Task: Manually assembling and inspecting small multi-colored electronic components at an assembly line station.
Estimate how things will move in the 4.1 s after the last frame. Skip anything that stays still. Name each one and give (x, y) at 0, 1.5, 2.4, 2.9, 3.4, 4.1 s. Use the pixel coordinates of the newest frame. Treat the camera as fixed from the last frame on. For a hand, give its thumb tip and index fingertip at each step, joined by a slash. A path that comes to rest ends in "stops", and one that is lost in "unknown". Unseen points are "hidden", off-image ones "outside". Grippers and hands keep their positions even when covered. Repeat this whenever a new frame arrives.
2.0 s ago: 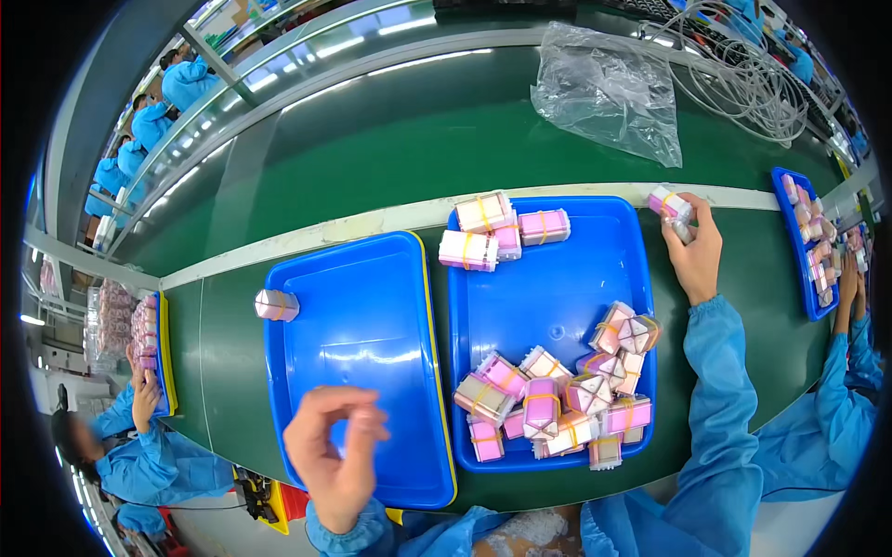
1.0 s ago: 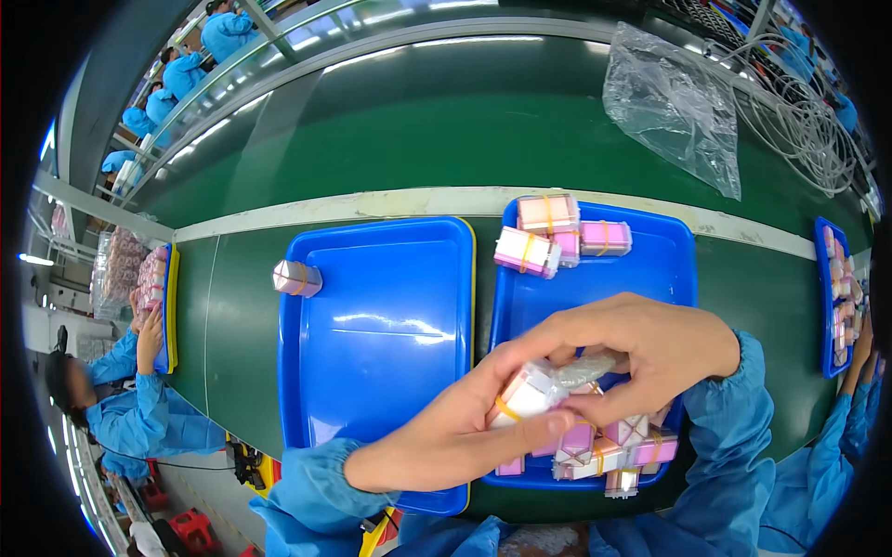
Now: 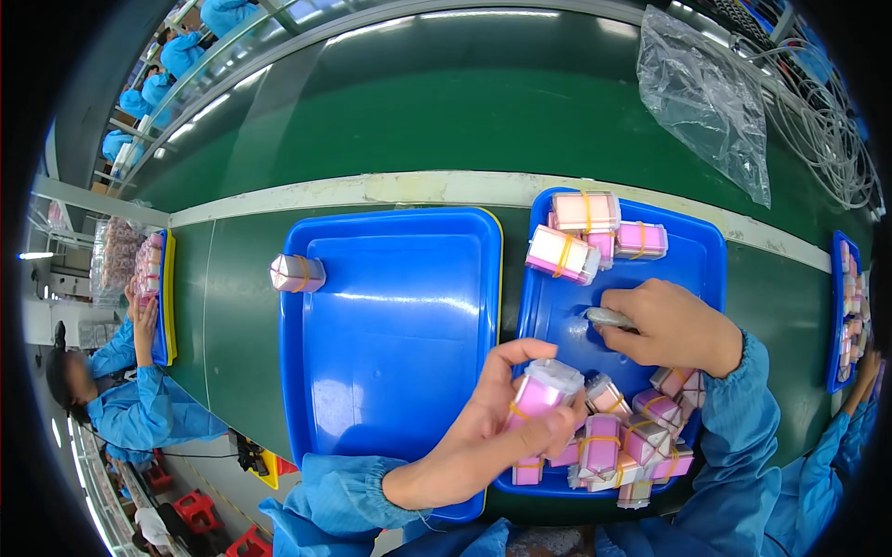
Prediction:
pink and white banded component: (297, 273) (297, 273) (297, 273) (297, 273) (297, 273) (300, 248)
pink and white banded component: (542, 398) (544, 455) (558, 449) (326, 274) (337, 248) (337, 248)
small silver glue tube: (609, 317) (609, 315) (617, 314) (652, 231) stops
left hand: (553, 408)/(562, 350) (551, 472)/(590, 431) (546, 452)/(578, 406) (333, 285)/(333, 249) (301, 290)/(275, 222) (307, 277)/(291, 239)
right hand: (605, 335)/(619, 329) (599, 331)/(616, 323) (606, 336)/(611, 318) (637, 270)/(646, 219) (632, 264)/(644, 227) (631, 267)/(644, 229)

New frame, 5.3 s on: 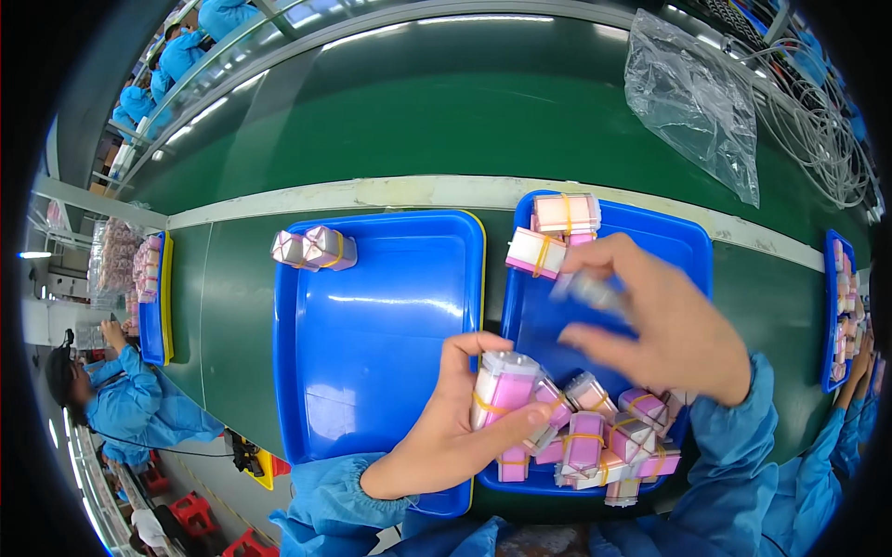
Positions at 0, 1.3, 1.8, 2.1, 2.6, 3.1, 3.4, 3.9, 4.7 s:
pink and white banded component: (503, 391) (496, 385) (497, 383) (513, 393) (516, 462) (500, 512) (414, 352) (537, 516) (532, 493)
pink and white banded component: (580, 241) (580, 241) (580, 241) (580, 241) (580, 241) (580, 241) (588, 254) (602, 255) (608, 254)
pink and white banded component: (566, 213) (566, 213) (566, 213) (566, 213) (566, 213) (566, 213) (566, 213) (590, 223) (607, 249)
small silver glue tube: (592, 292) (605, 275) (608, 275) (607, 276) (626, 282) (620, 242) (619, 247) (632, 236) (634, 233)
left hand: (539, 411)/(511, 342) (497, 405)/(531, 343) (468, 379)/(546, 356) (518, 434)/(527, 356) (527, 491)/(557, 428) (524, 523)/(548, 473) (407, 372)/(398, 312) (512, 523)/(513, 435) (550, 493)/(516, 415)
right hand: (573, 338)/(570, 283) (597, 287)/(605, 281) (598, 288)/(604, 279) (597, 289)/(603, 279) (610, 291)/(618, 287) (595, 277)/(594, 195) (598, 281)/(601, 215) (613, 287)/(619, 221) (608, 284)/(619, 214)

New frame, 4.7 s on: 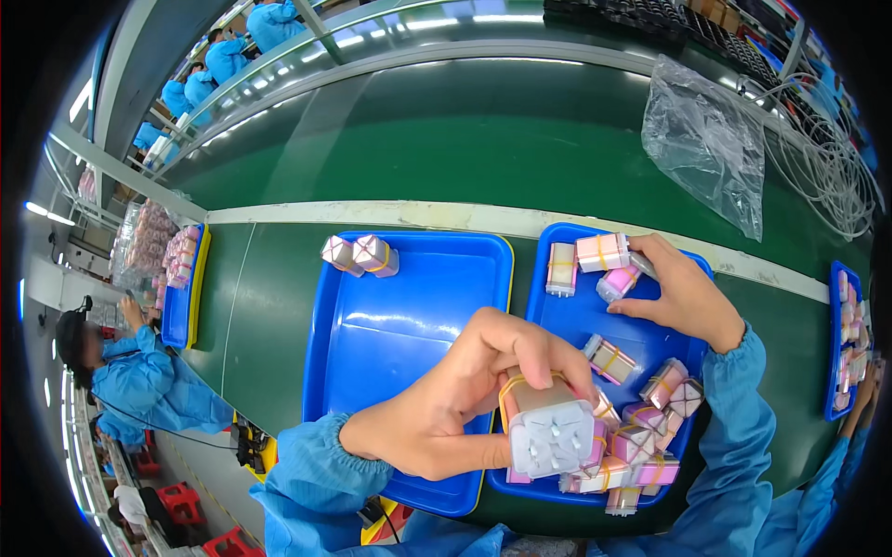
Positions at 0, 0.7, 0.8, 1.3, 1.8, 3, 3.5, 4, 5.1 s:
pink and white banded component: (546, 425) (500, 357) (448, 315) (401, 251) (388, 250) stops
pink and white banded component: (619, 281) (624, 297) (631, 301) (587, 308) (528, 342) (530, 361) (512, 354) (518, 370) (561, 448)
pink and white banded component: (602, 252) (602, 252) (602, 252) (602, 252) (602, 252) (602, 252) (602, 252) (602, 252) (619, 264)
small silver glue tube: (643, 263) (659, 283) (665, 286) (649, 339) (675, 444) (622, 279) (625, 278) (625, 278) (675, 258)
left hand: (558, 459)/(534, 375) (482, 382)/(523, 338) (434, 346)/(460, 295) (404, 255)/(413, 209) (544, 378)/(544, 331) (537, 362)/(556, 345) (531, 369)/(548, 339) (499, 371)/(550, 342) (558, 490)/(572, 406)
right hand: (618, 308)/(630, 247) (646, 319)/(644, 274) (650, 323)/(646, 279) (601, 346)/(600, 305) (615, 428)/(605, 415) (608, 283)/(604, 261) (607, 278)/(600, 259) (607, 277)/(600, 257) (653, 285)/(646, 243)

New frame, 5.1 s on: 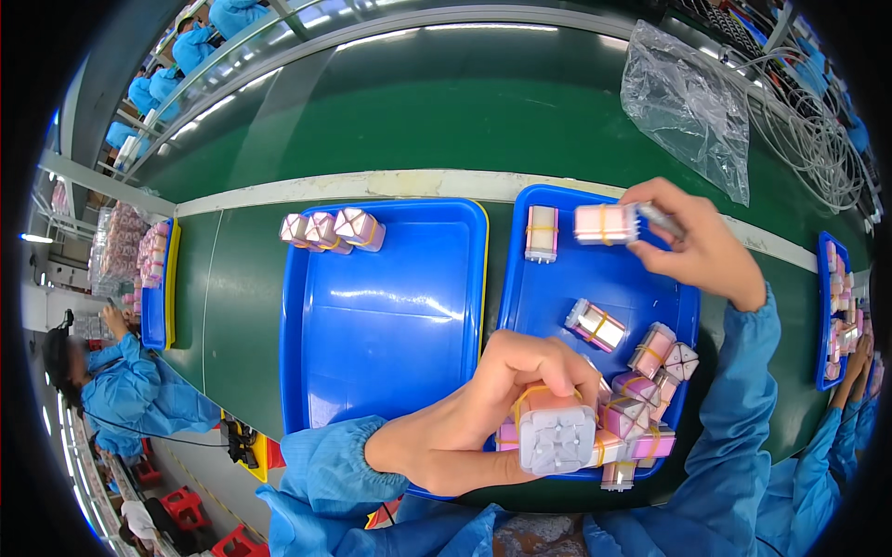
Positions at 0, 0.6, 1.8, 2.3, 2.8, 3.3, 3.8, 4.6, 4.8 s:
pink and white banded component: (552, 429) (438, 274) (377, 226) stops
pink and white banded component: (606, 224) (617, 240) (508, 310) (520, 312) (502, 313) (511, 331) (532, 383) (410, 237) (416, 226)
pink and white banded component: (595, 324) (595, 324) (595, 324) (595, 324) (595, 324) (588, 318) (596, 315) (595, 245) (599, 224)
small silver glue tube: (661, 220) (685, 239) (609, 254) (611, 235) (612, 240) (590, 300) (609, 297) (644, 234) (664, 230)
left hand: (551, 473)/(562, 383) (422, 309)/(429, 257) (527, 310)/(524, 286) (515, 291)/(542, 280) (488, 291)/(545, 284) (514, 381)/(505, 280) (546, 404)/(535, 339) (405, 268)/(411, 223) (402, 242)/(417, 197)
right hand: (639, 249)/(629, 205) (661, 265)/(647, 209) (586, 269)/(590, 252) (594, 245)/(611, 247) (595, 249)/(614, 253) (582, 349)/(601, 309) (610, 340)/(611, 296) (611, 272)/(607, 218) (609, 271)/(611, 188)

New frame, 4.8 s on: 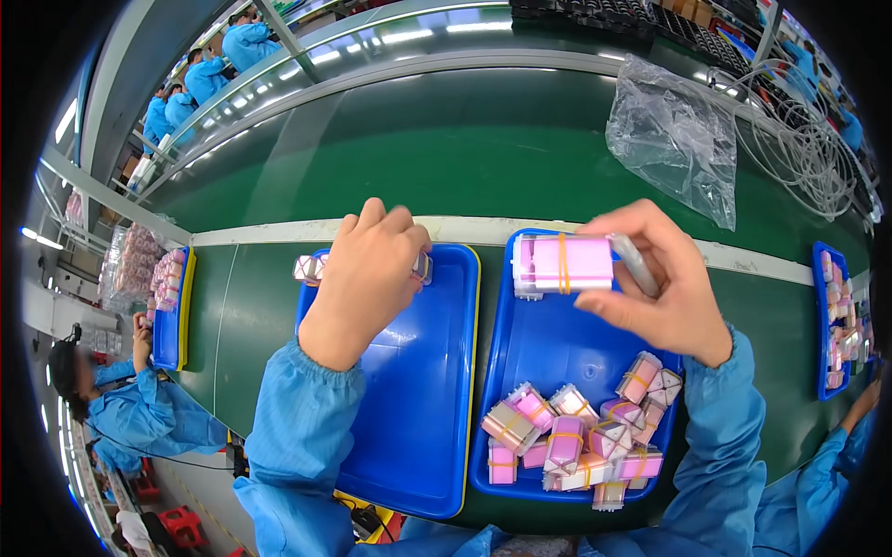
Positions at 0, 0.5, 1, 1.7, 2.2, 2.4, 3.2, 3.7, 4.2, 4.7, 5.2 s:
pink and white banded component: (563, 265) (500, 338) (467, 354) (471, 350) (474, 360) (475, 375) (494, 395) (459, 270) (427, 244) (454, 284) (443, 264)
pink and white banded component: (530, 272) (530, 272) (530, 272) (530, 275) (541, 275) (542, 275) (565, 266) (583, 275) (584, 277) (575, 277) (570, 320)
small silver glue tube: (634, 265) (591, 277) (564, 284) (567, 282) (570, 272) (574, 277) (605, 251) (629, 267) (620, 274) (612, 276) (613, 289)
left hand: (409, 280)/(422, 240) (490, 308)/(530, 305) (496, 357)/(505, 299) (457, 326)/(520, 329) (496, 395)/(493, 319) (508, 416)/(483, 334) (512, 420)/(504, 353) (445, 278)/(457, 249) (441, 275)/(441, 227) (428, 286)/(459, 267) (486, 351)/(454, 259)
right hand: (585, 305)/(585, 231) (547, 370)/(524, 363) (570, 297)/(522, 255) (564, 298)/(524, 254) (568, 288)/(546, 253) (564, 292)/(551, 255) (578, 286)/(578, 250) (596, 299)/(600, 247) (590, 304)/(595, 257) (584, 308)/(589, 263) (591, 334)/(573, 301)

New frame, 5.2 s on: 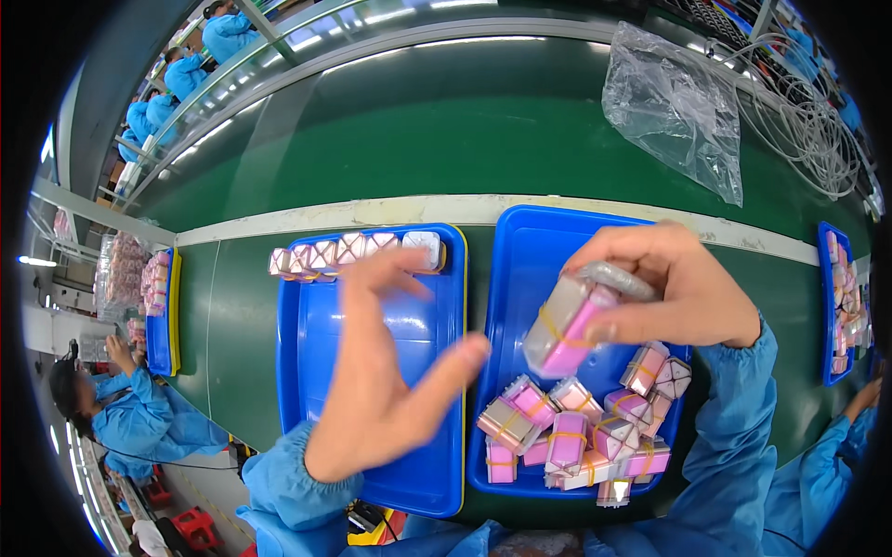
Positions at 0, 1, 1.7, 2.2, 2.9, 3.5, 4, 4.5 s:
pink and white banded component: (569, 326) (484, 348) (467, 363) (469, 356) (461, 354) (451, 375) (520, 401) (528, 408)
small silver glue tube: (617, 280) (599, 264) (568, 270) (566, 271) (566, 272) (567, 274) (577, 305) hidden
left hand: (473, 351)/(429, 250) (453, 331)/(498, 282) (485, 380)/(481, 300) (481, 380)/(481, 307) (453, 370)/(499, 320) (457, 410)/(484, 349) (506, 426)/(528, 355) (513, 428)/(525, 361)
right hand: (592, 334)/(570, 294) (573, 297)/(586, 271) (566, 294)/(569, 284) (565, 294)/(568, 286) (566, 294)/(569, 287) (566, 294)/(568, 287) (572, 332)/(581, 317) (568, 425)/(567, 391)

